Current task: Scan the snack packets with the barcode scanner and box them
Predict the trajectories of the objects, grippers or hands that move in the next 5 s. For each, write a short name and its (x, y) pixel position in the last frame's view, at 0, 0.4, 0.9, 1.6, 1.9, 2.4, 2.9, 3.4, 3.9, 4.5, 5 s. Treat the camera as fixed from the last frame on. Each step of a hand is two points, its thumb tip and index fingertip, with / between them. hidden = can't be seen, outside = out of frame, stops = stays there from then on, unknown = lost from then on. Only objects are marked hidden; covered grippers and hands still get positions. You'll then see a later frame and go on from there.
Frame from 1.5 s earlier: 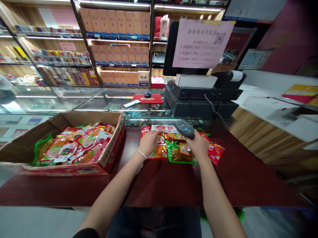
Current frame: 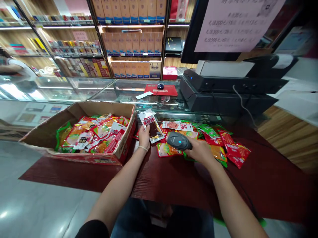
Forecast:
black barcode scanner: (178, 141) (178, 143) (184, 135) (185, 131) (201, 127) (206, 126) (192, 132) (185, 136) (191, 131) (169, 131) (179, 129)
white and red snack packet: (152, 126) (152, 126) (158, 112) (113, 138) (113, 138) (113, 138) (113, 138) (113, 138) (113, 138) (113, 138) hidden
white and red snack packet: (177, 126) (177, 126) (177, 126) (177, 126) (177, 126) (189, 125) (162, 120) (160, 120) (163, 115) (111, 113) (105, 136)
left hand: (150, 125)/(150, 123) (151, 125)/(151, 123) (154, 120)/(156, 113) (138, 128)/(143, 120) (177, 131)/(181, 125) (179, 130)/(184, 125) (160, 122)/(159, 121) (158, 122)/(158, 121) (164, 121)/(160, 116) (102, 130)/(106, 116) (134, 133)/(139, 125)
right hand: (185, 147)/(182, 137) (185, 149)/(182, 140) (187, 142)/(187, 133) (185, 137)/(189, 129) (201, 135)/(206, 130) (207, 134)/(211, 131) (194, 139)/(195, 132) (188, 143)/(189, 136) (192, 138)/(195, 129) (169, 140)/(171, 131) (180, 138)/(183, 129)

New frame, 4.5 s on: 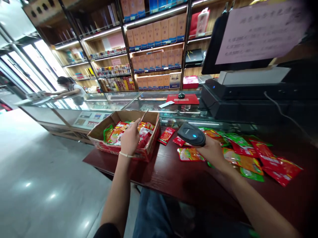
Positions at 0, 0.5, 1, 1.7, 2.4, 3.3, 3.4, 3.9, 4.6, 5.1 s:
black barcode scanner: (192, 135) (202, 134) (290, 158) outside (237, 133) (215, 141) (215, 141) (216, 133) (194, 133) (237, 138)
white and red snack packet: (143, 118) (139, 138) stops
long red snack packet: (264, 152) (264, 152) (261, 153) (257, 153) (191, 133) (186, 131) (186, 130) (174, 114) (138, 129) (137, 133)
left hand: (139, 130)/(142, 120) (162, 134)/(166, 128) (239, 151)/(244, 146) (263, 165)/(264, 164) (185, 129)/(184, 131) (185, 132)/(181, 133) (185, 132)/(181, 133) (173, 117)/(170, 114) (142, 131)/(145, 125) (196, 135)/(199, 130)
right hand: (193, 143)/(193, 135) (203, 142)/(206, 134) (287, 168)/(296, 161) outside (236, 142)/(242, 137) (216, 148)/(219, 141) (217, 148)/(220, 141) (215, 141)/(220, 134) (193, 140)/(198, 134) (235, 146)/(241, 141)

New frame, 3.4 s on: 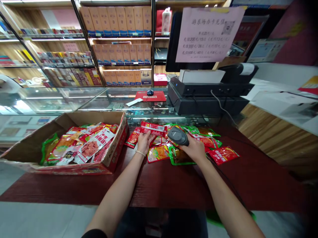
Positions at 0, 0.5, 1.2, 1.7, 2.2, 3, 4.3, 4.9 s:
black barcode scanner: (178, 137) (177, 130) (158, 132) (193, 132) (206, 137) (190, 145) (140, 131) (166, 128)
long red snack packet: (154, 129) (136, 114) (95, 135) (94, 141) stops
small orange snack packet: hidden hidden hidden (176, 140) (180, 137) (170, 132) (95, 133) (93, 156)
left hand: (151, 131)/(148, 133) (130, 119)/(128, 115) (95, 138)/(99, 130) (158, 135)/(161, 130) (184, 145)/(180, 133) (163, 129)/(163, 126) (95, 138)/(99, 126) (132, 133)/(136, 127)
right hand: (180, 144)/(182, 136) (177, 138)/(180, 131) (158, 140)/(162, 132) (192, 140)/(197, 134) (204, 143)/(210, 137) (194, 151)/(195, 142) (143, 138)/(144, 129) (168, 136)/(170, 130)

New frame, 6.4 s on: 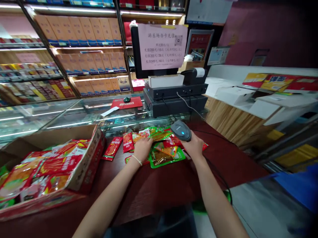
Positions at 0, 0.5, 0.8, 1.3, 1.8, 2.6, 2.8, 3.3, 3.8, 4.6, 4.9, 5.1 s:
black barcode scanner: (181, 130) (161, 129) (157, 134) (154, 137) (152, 131) (142, 131) (155, 129) (164, 129) (162, 133) (157, 137) (161, 133) (152, 131)
green snack packet: (158, 135) (132, 135) (131, 137) (135, 136) (117, 121) (66, 163) stops
white and red snack packet: hidden (147, 147) (147, 147) (147, 147) (147, 147) (147, 147) (147, 147) (153, 146) (135, 138) (139, 139) (125, 125) (99, 121)
left hand: (152, 144)/(153, 143) (129, 144)/(128, 143) (129, 144)/(130, 141) (131, 145)/(132, 143) (102, 140)/(106, 132) (91, 151)/(96, 143) (131, 146)/(134, 138) (148, 152)/(153, 143) (137, 138)/(136, 136) (139, 139)/(140, 137) (123, 130)/(124, 124) (93, 134)/(93, 124)
right hand: (179, 137)/(183, 131) (160, 136)/(163, 130) (157, 140)/(160, 132) (155, 143)/(156, 136) (150, 140)/(154, 134) (141, 139)/(145, 131) (154, 136)/(157, 130) (164, 137)/(167, 131) (161, 141)/(165, 133) (158, 144)/(161, 136) (159, 140)/(163, 134) (150, 139)/(154, 132)

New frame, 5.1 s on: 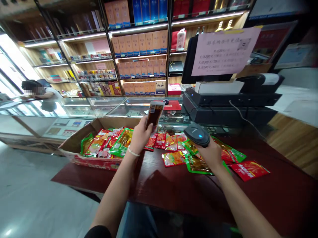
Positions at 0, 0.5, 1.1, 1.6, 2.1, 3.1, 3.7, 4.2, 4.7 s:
black barcode scanner: (197, 135) (175, 134) (193, 139) (195, 141) (194, 144) (191, 146) (191, 145) (176, 138) (171, 136)
white and red snack packet: (155, 116) (107, 144) (112, 142) (112, 142) (112, 142) (112, 142) (112, 142) (112, 142) hidden
red-edged orange snack packet: (174, 158) (174, 158) (174, 158) (176, 160) (174, 154) (167, 141) (169, 141) (138, 132) (110, 146)
left hand: (152, 125)/(152, 118) (124, 136)/(126, 129) (174, 145)/(176, 142) (179, 160)/(172, 154) (171, 147)/(170, 147) (169, 143)/(169, 141) (171, 143)/(169, 138) (129, 139)/(134, 128) (134, 142)/(138, 135)
right hand: (194, 142)/(199, 136) (174, 141)/(178, 133) (192, 146)/(197, 139) (195, 148)/(199, 143) (195, 150)/(198, 143) (194, 152)/(195, 142) (195, 151)/(195, 144) (177, 144)/(180, 137) (173, 142)/(176, 136)

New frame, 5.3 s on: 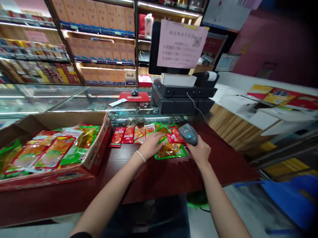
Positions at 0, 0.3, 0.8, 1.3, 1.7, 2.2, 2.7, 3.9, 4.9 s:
black barcode scanner: (189, 134) (201, 137) (196, 132) (158, 134) (158, 138) (161, 134) (141, 127) (199, 144) (163, 127)
long red snack packet: (174, 138) (182, 137) (169, 130) (142, 131) (143, 131) (142, 127) (79, 119) (58, 148) (58, 148)
small orange snack packet: (171, 149) (171, 149) (171, 149) (171, 149) (171, 149) (171, 149) (171, 149) (175, 146) (136, 129)
left hand: (165, 145)/(167, 136) (180, 145)/(182, 138) (166, 135)/(165, 133) (139, 135)/(140, 134) (140, 136)/(141, 135) (138, 132)/(139, 129) (72, 134)/(74, 121) (174, 153)/(177, 142) (139, 133)/(136, 129)
right hand: (188, 140)/(192, 136) (200, 144)/(204, 140) (195, 138)/(199, 134) (162, 138)/(162, 132) (161, 142)/(162, 137) (163, 139)/(164, 133) (142, 133)/(144, 125) (200, 150)/(203, 146) (165, 133)/(169, 126)

